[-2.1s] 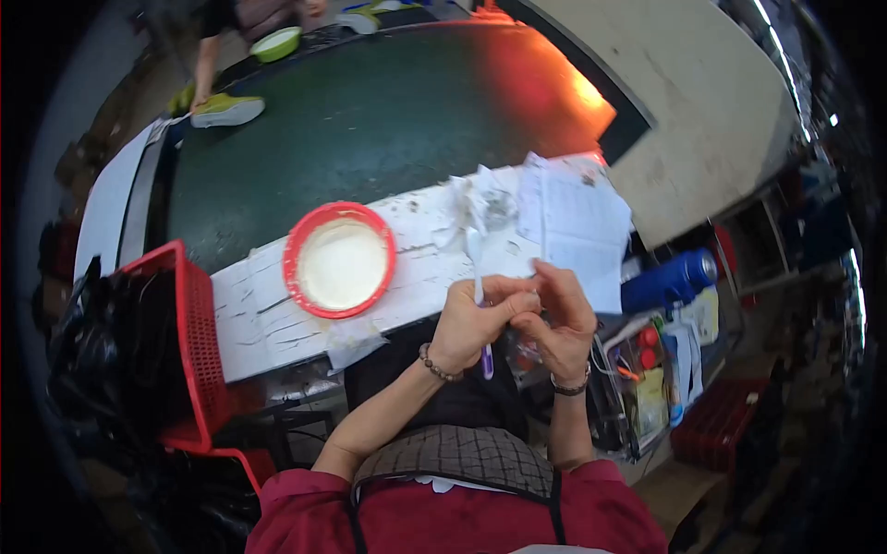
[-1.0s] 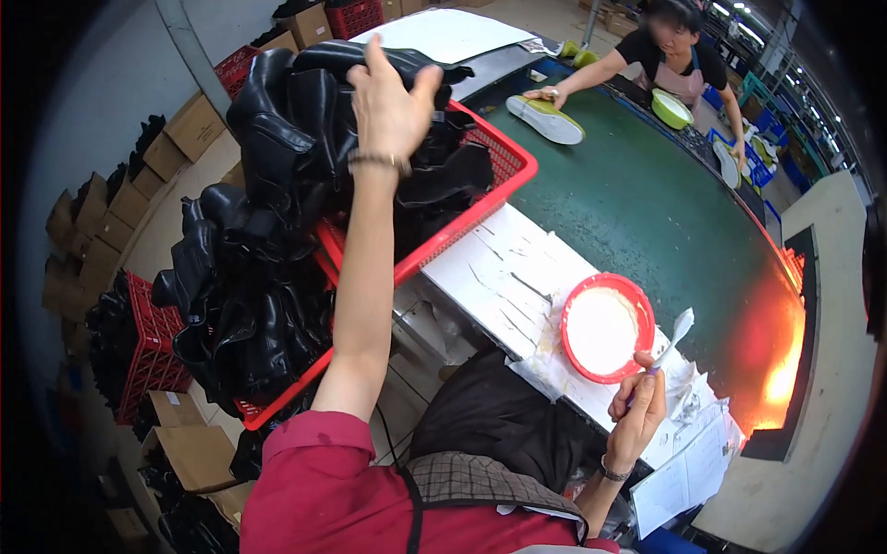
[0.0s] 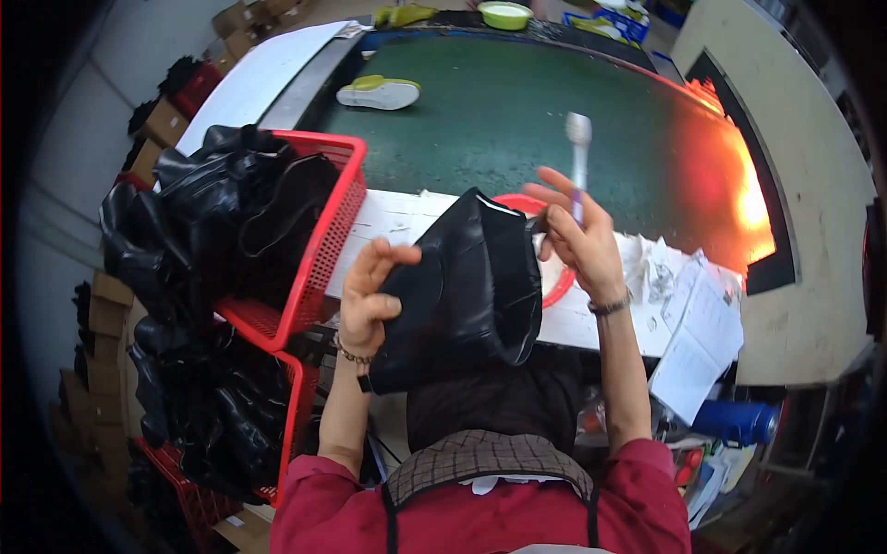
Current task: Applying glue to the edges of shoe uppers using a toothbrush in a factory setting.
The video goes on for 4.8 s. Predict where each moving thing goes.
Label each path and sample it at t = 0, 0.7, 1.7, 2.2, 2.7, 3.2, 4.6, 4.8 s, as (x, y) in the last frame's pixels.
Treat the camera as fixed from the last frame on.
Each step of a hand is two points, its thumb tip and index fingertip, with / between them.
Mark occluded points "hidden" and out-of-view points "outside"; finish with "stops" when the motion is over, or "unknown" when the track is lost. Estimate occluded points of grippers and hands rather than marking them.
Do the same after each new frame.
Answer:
white and purple toothbrush: (578, 187) (498, 287) (560, 258) (569, 256) (621, 278) (612, 270) (631, 257) (619, 286)
black leather shoe upper: (455, 294) (447, 358) (464, 324) (432, 271) (429, 246) (429, 236) (521, 265) (516, 254)
red bowl of glue: (538, 252) (538, 252) (538, 252) (538, 252) (542, 263) (569, 256) stops
left hand: (394, 312)/(388, 243) (445, 380)/(443, 302) (467, 304)/(465, 300) (429, 247)/(426, 243) (436, 263)/(399, 195) (409, 290)/(407, 219) (477, 321)/(482, 261) (475, 313)/(476, 245)
right hand: (551, 207)/(545, 176) (461, 329)/(457, 320) (565, 264)/(563, 249) (561, 275)/(566, 257) (593, 276)/(593, 271) (614, 275)/(619, 266) (630, 266)/(634, 255) (617, 294)/(621, 280)

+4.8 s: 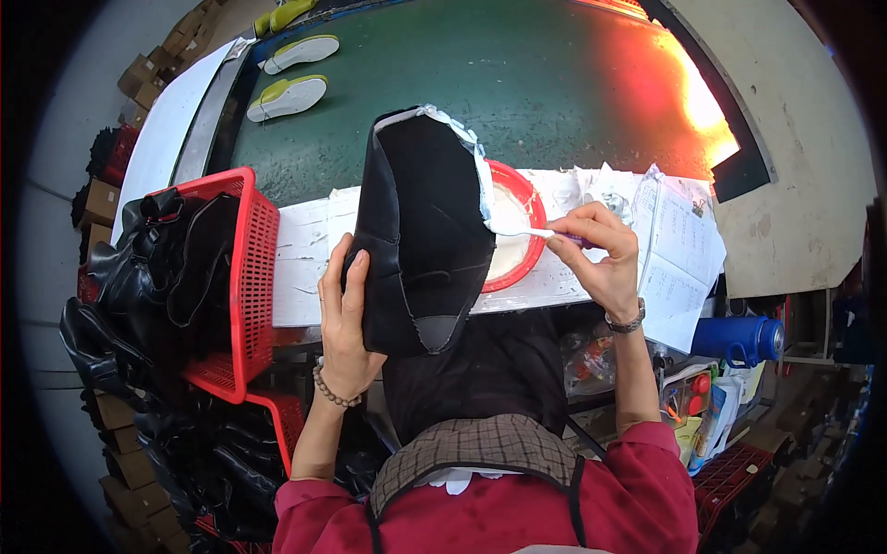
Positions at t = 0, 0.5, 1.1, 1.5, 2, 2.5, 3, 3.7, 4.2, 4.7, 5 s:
white and purple toothbrush: (552, 234) (552, 219) (520, 276) (544, 216) (551, 221) (538, 206) (500, 191) (491, 199) (458, 205) (506, 201) (558, 185)
black leather shoe upper: (423, 233) (424, 233) (378, 187) (372, 188) (350, 237) (351, 278) (395, 312) (428, 306) (444, 315) (393, 321) (355, 241)
left hand: (399, 311)/(361, 246) (386, 308)/(358, 238) (389, 253)/(324, 209) (344, 254)/(311, 198) (311, 290)/(306, 260) (300, 296)/(294, 253) (321, 294)/(321, 254) (364, 311)/(386, 273) (383, 345)/(409, 314) (351, 309)/(360, 259) (337, 303)/(363, 258)
right hand: (552, 243)/(552, 226) (553, 228)/(556, 211) (522, 281)/(522, 264) (550, 220)/(550, 214) (551, 224)/(554, 219) (543, 211)/(541, 196) (505, 200)/(495, 184) (501, 209)/(489, 194) (471, 210)/(457, 196) (508, 212)/(499, 196) (544, 191)/(537, 181)

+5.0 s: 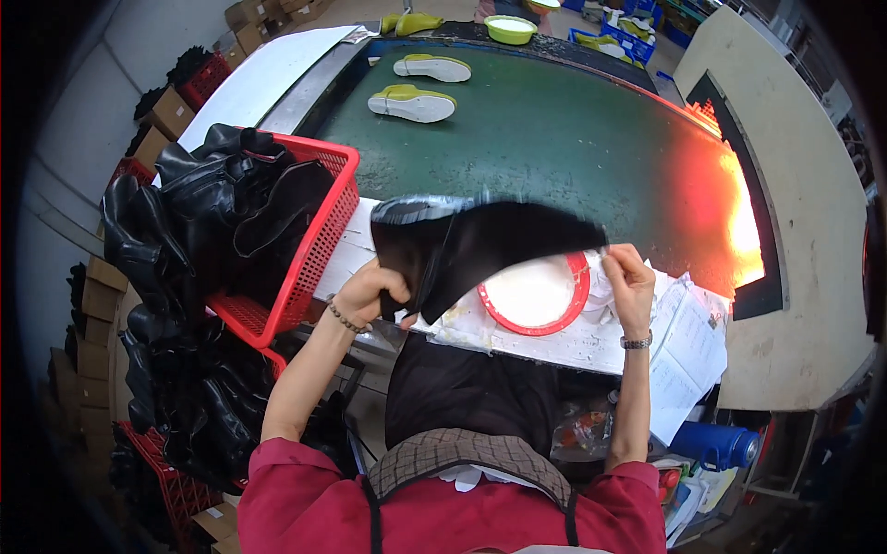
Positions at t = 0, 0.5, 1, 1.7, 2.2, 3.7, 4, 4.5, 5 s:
white and purple toothbrush: (610, 266) (600, 281) (601, 287) (602, 286) (665, 312) (424, 327) (498, 347) (532, 310) (524, 298)
black leather shoe upper: (471, 249) (451, 144) (493, 118) (508, 103) stops
white cloth rag: (631, 278) (631, 278) (631, 278) (631, 278) (631, 278) (376, 272) (327, 235) (438, 239) (438, 239)
left hand: (400, 297)/(435, 269) (420, 189)/(425, 188) (475, 151)/(476, 150) (417, 133)/(426, 133) (419, 278)/(427, 274) (350, 240)/(373, 271) (338, 214)/(355, 222) (446, 238)/(427, 200) (510, 274)/(471, 239)
right hand: (597, 267)/(594, 257) (599, 283)/(595, 281) (600, 291)/(596, 285) (602, 291)/(599, 286) (658, 308)/(656, 303) (416, 346)/(433, 361) (488, 351)/(493, 356) (536, 311)/(514, 327) (513, 310)/(505, 300)

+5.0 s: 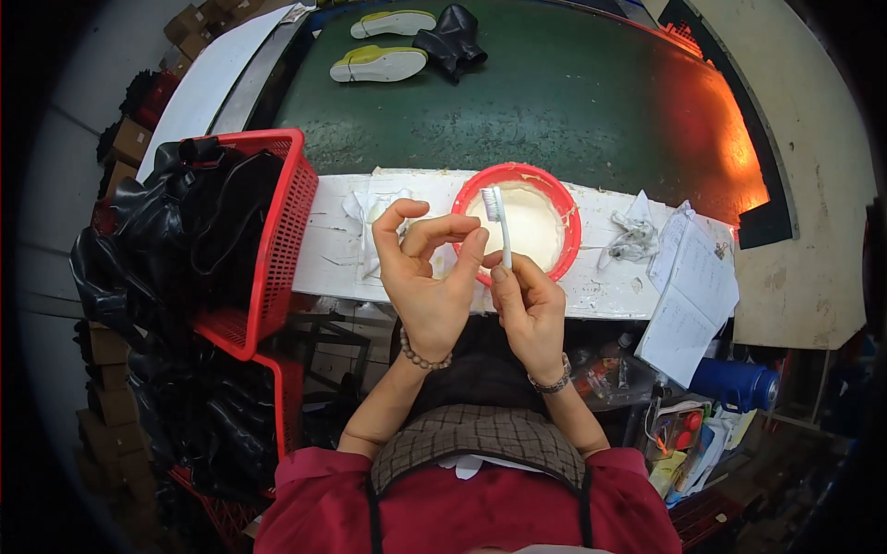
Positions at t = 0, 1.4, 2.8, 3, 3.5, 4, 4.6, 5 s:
white and purple toothbrush: (506, 256) (529, 263) (490, 260) (522, 261) (519, 266) (465, 273) (460, 277) (603, 331)
left hand: (483, 234)/(430, 202) (494, 208)/(497, 189) (440, 212)/(439, 207) (363, 174)/(364, 176) (317, 270)/(318, 270) (427, 242)/(427, 229) (405, 246)/(403, 251) (607, 308)/(612, 309)
right hand: (496, 272)/(485, 261) (528, 273)/(504, 274) (491, 274)/(485, 264) (521, 269)/(508, 264) (532, 260)/(495, 267) (477, 270)/(452, 300) (459, 289)/(457, 294) (614, 345)/(587, 352)

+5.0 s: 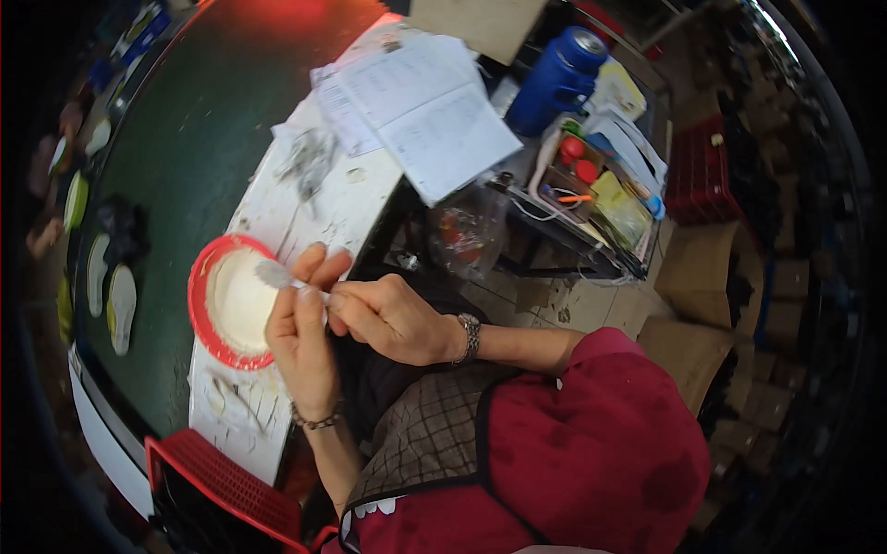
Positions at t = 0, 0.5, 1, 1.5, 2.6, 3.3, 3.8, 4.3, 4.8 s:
white and purple toothbrush: (326, 296) (341, 236) (336, 235) (336, 248) (339, 252) (335, 251) (332, 247) (339, 245) (353, 247)
orange-handled awl: (570, 199) (570, 199) (592, 202) (458, 166) (353, 185) (336, 188) (353, 178) (353, 206) (349, 210)
left hand: (299, 287)/(317, 266) (341, 222)/(350, 215) (338, 222)/(334, 217) (344, 226)/(340, 218) (345, 226)/(341, 223) (343, 228)/(339, 223) (336, 225)/(336, 220) (340, 225)/(336, 224) (351, 224)/(338, 222)
right hand: (336, 299)/(345, 321) (580, 183)/(575, 182) (605, 191)/(601, 177) (500, 166)/(484, 152) (364, 177)/(365, 170) (343, 183)/(349, 173) (368, 175)/(375, 168) (365, 200)/(377, 204) (357, 198)/(369, 204)

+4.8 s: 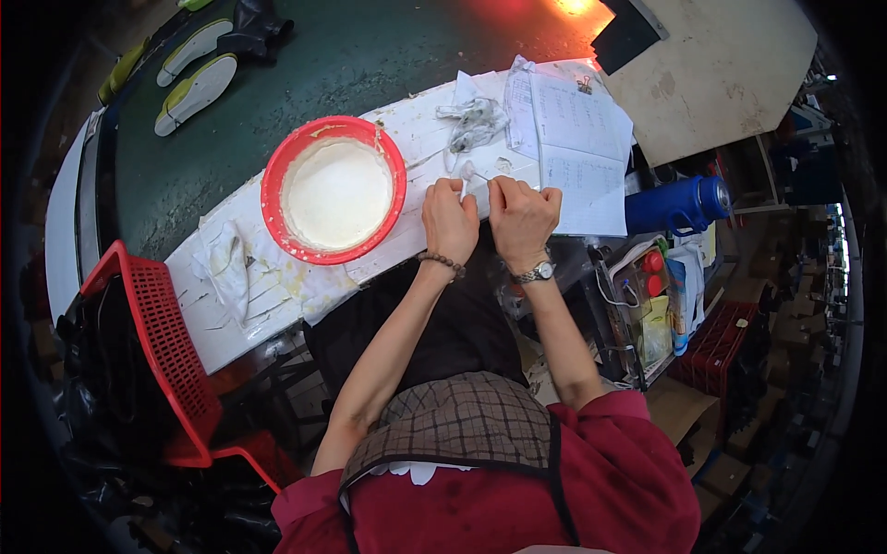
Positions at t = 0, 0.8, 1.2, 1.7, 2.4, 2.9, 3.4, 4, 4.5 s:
white and purple toothbrush: (456, 216) (461, 221) (461, 222) (477, 235) (497, 231) (503, 194) (488, 174) (490, 126) (383, 141)
orange-handled awl: (492, 186) (504, 194) (499, 197) (517, 192) (644, 293) hidden hidden hidden hidden
left hand: (469, 196)/(458, 187) (475, 187)/(469, 188) (473, 191)/(469, 191) (495, 206)/(494, 208) (509, 206)/(517, 199) (500, 161)/(501, 151) (469, 139)/(474, 138) (450, 179)/(437, 178) (359, 227)/(348, 200)
right hand: (497, 181)/(502, 193) (509, 197)/(512, 199) (507, 197)/(512, 206) (525, 183)/(525, 193) (636, 290)/(650, 289) (498, 219)/(484, 234) (482, 210)/(465, 230) (469, 138)/(443, 146) (351, 163)/(349, 171)

